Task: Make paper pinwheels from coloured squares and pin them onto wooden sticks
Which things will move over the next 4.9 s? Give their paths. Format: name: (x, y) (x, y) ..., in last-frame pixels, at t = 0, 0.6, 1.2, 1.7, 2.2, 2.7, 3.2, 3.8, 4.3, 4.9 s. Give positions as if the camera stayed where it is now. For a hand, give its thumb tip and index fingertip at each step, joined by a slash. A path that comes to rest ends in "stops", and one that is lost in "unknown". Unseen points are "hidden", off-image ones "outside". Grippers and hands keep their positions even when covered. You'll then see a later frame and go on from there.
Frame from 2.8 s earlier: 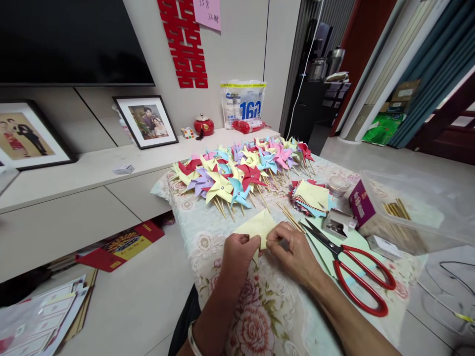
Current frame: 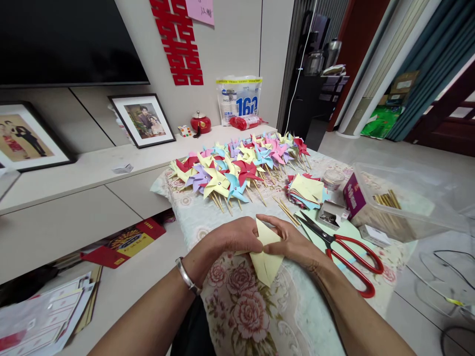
pale yellow paper pinwheel: (266, 252) (268, 235) (267, 230) (254, 224) (254, 223) (258, 225) (259, 226) (260, 226) (261, 229) (261, 251)
left hand: (255, 252)/(253, 250) (263, 221)/(259, 225) (270, 230)/(269, 231) (254, 223)/(255, 226) (257, 224)/(252, 232) (260, 229)/(260, 229) (261, 231)/(261, 231) (262, 232)/(262, 232) (260, 232)/(262, 236) (250, 250)/(245, 247)
right hand: (266, 250)/(255, 216) (271, 234)/(267, 204) (269, 229)/(269, 203) (270, 233)/(263, 224) (259, 240)/(258, 245) (266, 231)/(268, 240) (268, 231)/(270, 239) (269, 232)/(271, 239) (270, 225)/(271, 226) (263, 245)/(257, 216)

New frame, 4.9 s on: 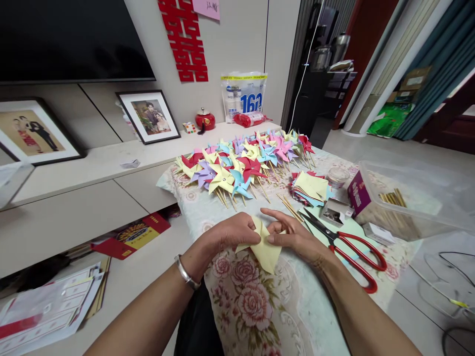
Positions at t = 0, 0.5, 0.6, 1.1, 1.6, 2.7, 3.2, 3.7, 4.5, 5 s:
pale yellow paper pinwheel: (264, 245) (267, 245) (267, 244) (269, 228) (270, 224) (256, 217) (260, 218) (262, 218) (263, 221) (269, 223)
left hand: (254, 244)/(249, 240) (256, 245)/(252, 238) (257, 245)/(253, 238) (267, 221)/(262, 223) (275, 225)/(273, 226) (257, 217)/(256, 221) (261, 221)/(262, 225) (264, 222)/(264, 224) (261, 224)/(262, 226) (270, 227)/(271, 227)
right hand: (267, 239)/(261, 211) (268, 245)/(259, 213) (269, 244)/(259, 212) (272, 229)/(271, 200) (271, 226)/(272, 199) (266, 232)/(262, 233) (268, 225)/(269, 233) (270, 225)/(272, 232) (274, 217)/(275, 217) (270, 226)/(271, 201)

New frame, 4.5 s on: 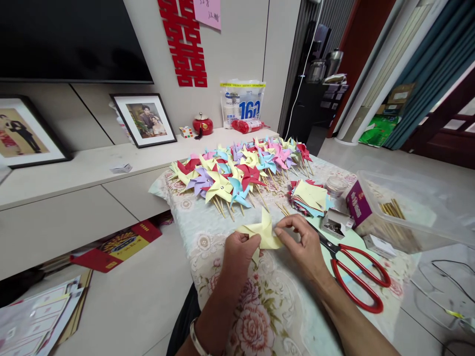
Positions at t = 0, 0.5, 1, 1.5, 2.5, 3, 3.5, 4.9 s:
left hand: (261, 237)/(262, 238) (270, 241)/(272, 240) (272, 239)/(269, 238) (266, 236)/(268, 236) (266, 239)/(269, 239) (266, 239)/(268, 238) (252, 233)/(254, 236) (258, 236)/(257, 245)
right hand: (275, 230)/(276, 229) (271, 240)/(270, 212) (272, 241)/(270, 211) (332, 219)/(330, 228) (336, 223)/(330, 226) (341, 219)/(343, 226) (282, 217)/(279, 218) (265, 238)/(270, 248)

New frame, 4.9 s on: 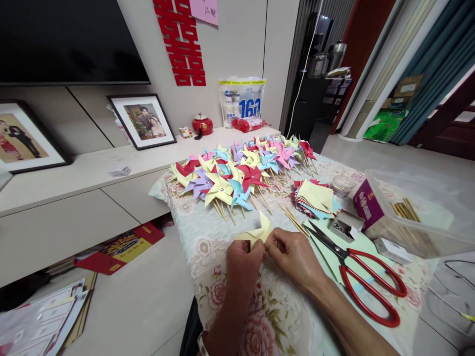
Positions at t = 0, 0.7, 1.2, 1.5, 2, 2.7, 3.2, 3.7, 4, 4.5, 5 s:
left hand: (261, 242)/(261, 252) (253, 235)/(255, 238) (253, 235)/(256, 237) (253, 236)/(255, 239) (256, 238)/(260, 239) (260, 239)/(264, 242) (263, 238)/(268, 236) (262, 237)/(267, 236) (262, 237)/(266, 235) (262, 239)/(264, 240) (262, 238)/(265, 236)
right hand: (269, 243)/(274, 255) (280, 238)/(277, 241) (277, 231)/(282, 242) (279, 230)/(278, 231) (287, 225)/(285, 224) (268, 239)/(264, 247) (266, 237)/(265, 242) (266, 235)/(264, 244) (267, 235)/(266, 245) (266, 236)/(267, 246) (264, 236)/(269, 215)

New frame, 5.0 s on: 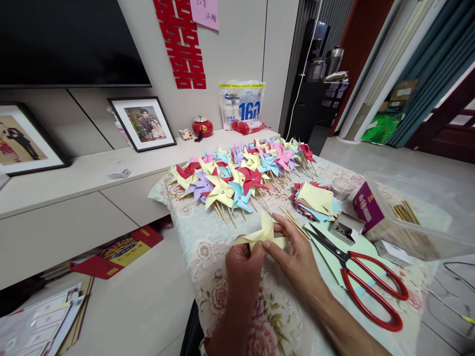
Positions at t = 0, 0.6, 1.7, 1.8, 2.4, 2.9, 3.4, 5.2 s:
pale yellow paper pinwheel: (263, 235) (264, 235) (266, 235) (266, 234) (267, 234) (267, 236) (272, 241) (272, 244)
left hand: (263, 241)/(266, 239) (265, 242)/(262, 240) (264, 244)/(258, 249) (264, 244)/(259, 249) (265, 244)/(262, 249) (268, 242)/(267, 240) (277, 246)/(273, 242) (269, 244)/(271, 243)
right hand: (266, 239)/(269, 218) (265, 239)/(271, 213) (265, 239)/(268, 218) (265, 239)/(268, 218) (265, 239)/(268, 219) (268, 242)/(267, 222) (273, 247)/(266, 221) unknown

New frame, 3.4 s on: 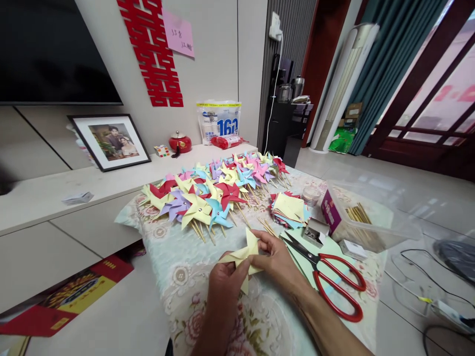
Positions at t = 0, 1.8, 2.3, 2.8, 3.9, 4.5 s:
pale yellow paper pinwheel: (249, 254) (250, 258) (250, 257) (235, 253) (249, 252) (256, 293)
left hand: (254, 258)/(251, 255) (247, 258)/(249, 256) (248, 257)/(248, 256) (234, 250)/(236, 245) (251, 259)/(246, 253) (226, 257)/(238, 254)

